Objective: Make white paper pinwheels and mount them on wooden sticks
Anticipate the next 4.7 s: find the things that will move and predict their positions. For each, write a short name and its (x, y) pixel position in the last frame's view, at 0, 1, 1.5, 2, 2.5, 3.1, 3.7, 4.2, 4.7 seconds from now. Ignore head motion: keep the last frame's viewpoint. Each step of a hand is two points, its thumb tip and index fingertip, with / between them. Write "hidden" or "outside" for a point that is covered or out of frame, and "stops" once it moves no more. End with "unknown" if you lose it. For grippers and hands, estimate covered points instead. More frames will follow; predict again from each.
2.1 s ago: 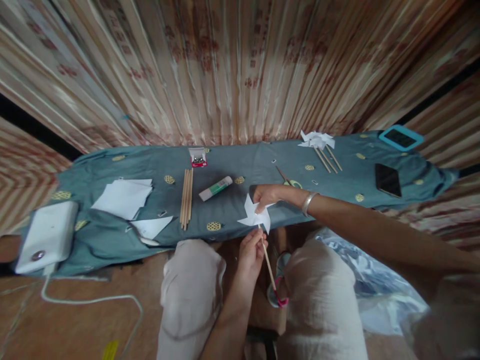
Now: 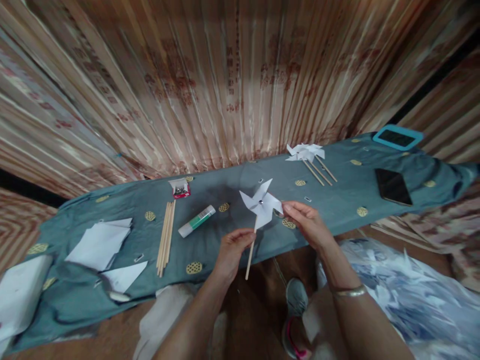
wooden stick: (253, 244) (258, 240) (256, 240) (256, 240) (255, 235) stops
small metal thumbtack: (261, 203) (262, 198) (260, 198) (264, 199) (260, 194) (258, 193) (261, 194) stops
left hand: (258, 235)/(254, 232) (263, 231)/(259, 228) (261, 230)/(257, 228) (262, 231)/(257, 228) (260, 226)/(256, 224) stops
right hand: (286, 207)/(281, 208) (270, 219)/(269, 228) (269, 217)/(268, 228) (286, 203)/(285, 204) (276, 207)/(276, 211) (266, 213)/(267, 219) (259, 217)/(262, 223) (287, 205)/(286, 206) (279, 209)/(281, 212)

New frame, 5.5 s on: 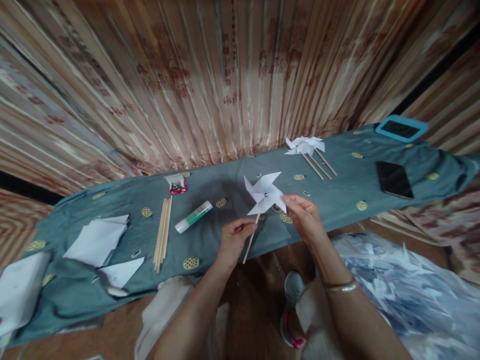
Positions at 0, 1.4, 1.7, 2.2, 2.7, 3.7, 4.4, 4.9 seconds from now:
white paper pinwheel: (265, 194) (263, 192) (264, 192) (265, 194) (263, 192) (271, 202) (258, 202) (250, 202)
wooden stick: (253, 232) (253, 231) (253, 231) (253, 233) (253, 231) (255, 224) (243, 224) (227, 216)
left hand: (260, 226)/(257, 223) (259, 224)/(256, 221) (259, 225)/(257, 221) (259, 226)/(257, 223) (258, 224)/(254, 221) (258, 228)/(255, 227) (246, 226)/(245, 226) (228, 220)/(231, 216)
right hand: (283, 197)/(281, 203) (261, 211)/(265, 217) (261, 211)/(264, 218) (286, 197)/(283, 200) (279, 200)/(278, 205) (270, 204)/(271, 199) (257, 203)/(259, 200) (248, 206)/(249, 202)

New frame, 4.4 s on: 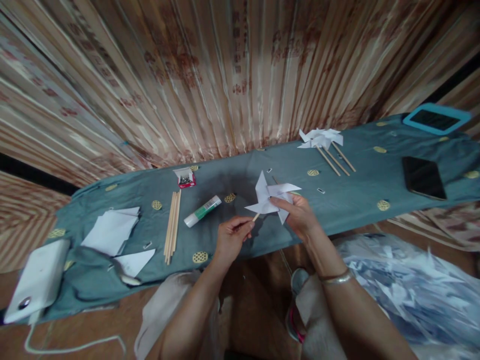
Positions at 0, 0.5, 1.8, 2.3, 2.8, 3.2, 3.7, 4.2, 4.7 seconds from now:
white paper pinwheel: (271, 198) (261, 198) (254, 206) (252, 207) (248, 198) (241, 192) (250, 196) (257, 202) (257, 206)
wooden stick: (253, 220) (236, 211) (234, 208) stops
left hand: (256, 223)/(254, 222) (237, 215)/(240, 212) (255, 211)/(254, 209) (253, 209)/(251, 209) (247, 202)/(247, 201) (241, 195)/(239, 194) (246, 203)/(247, 206) (254, 208)/(254, 213) (257, 210)/(258, 213)
right hand: (270, 199)/(271, 196) (260, 203)/(260, 198) (253, 208)/(253, 207) (253, 210)/(253, 208) (257, 202)/(260, 201) (263, 208)/(264, 209) (260, 207)/(258, 214) (270, 200)/(267, 207) (262, 204)/(267, 211)

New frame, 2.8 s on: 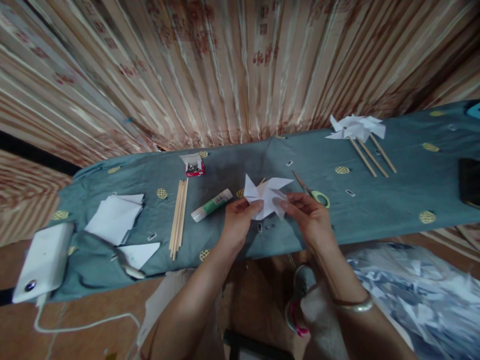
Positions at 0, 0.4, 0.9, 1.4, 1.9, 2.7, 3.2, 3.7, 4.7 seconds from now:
white paper pinwheel: (267, 197) (259, 189) (268, 194) (277, 203) (277, 207) (276, 210) (276, 210) (276, 211) (276, 206)
left hand: (266, 202)/(264, 199) (258, 193)/(256, 190) (263, 201)/(263, 205) (271, 209)/(271, 214) (276, 211)/(276, 214) (280, 214)/(279, 212) (280, 215)/(279, 214) (282, 215)/(279, 215) (279, 208)/(276, 206)
right hand: (278, 204)/(281, 201) (283, 209)/(283, 210) (282, 211)/(279, 218) (297, 204)/(291, 211) (286, 208)/(289, 215) (282, 207)/(285, 214) (281, 209)/(283, 214) (281, 209)/(284, 214) (293, 206)/(296, 204)

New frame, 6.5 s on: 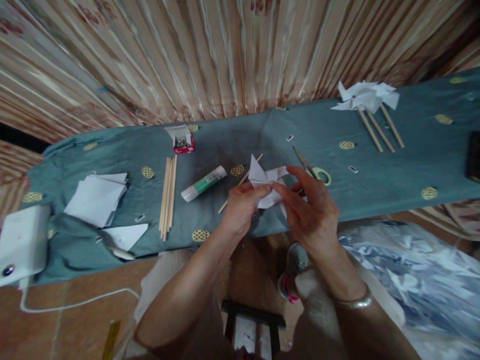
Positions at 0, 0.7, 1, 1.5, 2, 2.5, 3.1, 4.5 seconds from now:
white paper pinwheel: (269, 185) (269, 184) (269, 185) (270, 183) (277, 188) (275, 191) (274, 194) (249, 177)
left hand: (273, 187)/(273, 186) (274, 188)/(275, 184) (274, 187)/(275, 184) (273, 186)/(273, 183) (278, 192)/(276, 192) (275, 195)/(272, 199) (276, 197)/(273, 197) (249, 179)/(247, 179)
right hand: (286, 197)/(270, 186) (287, 196)/(270, 187) (287, 196)/(270, 186) (288, 197)/(290, 172) (282, 192)/(289, 168) (278, 192)/(285, 169) (276, 195)/(284, 173) (261, 212)/(257, 212)

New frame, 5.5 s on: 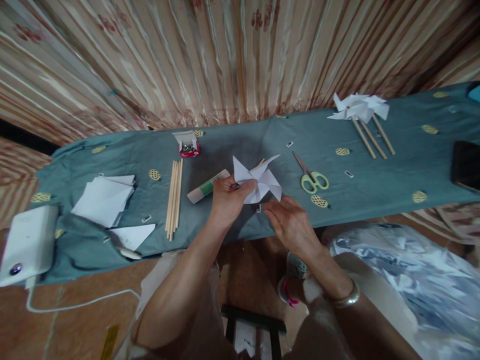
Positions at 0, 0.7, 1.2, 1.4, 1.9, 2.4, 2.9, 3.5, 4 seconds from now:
white paper pinwheel: (257, 181) (262, 182) (270, 188) (277, 193) stops
left hand: (257, 182)/(255, 182) (263, 184)/(260, 184) (272, 191)/(269, 193) (281, 197)/(278, 197) (284, 198)/(280, 197) stops
right hand: (268, 210)/(261, 213) (270, 209)/(269, 210) (287, 209)/(282, 207) (287, 202)/(284, 200) (288, 200)/(285, 198) (288, 200)/(285, 200) (287, 201)/(285, 199) (287, 200)/(284, 200) (284, 201)/(288, 197)

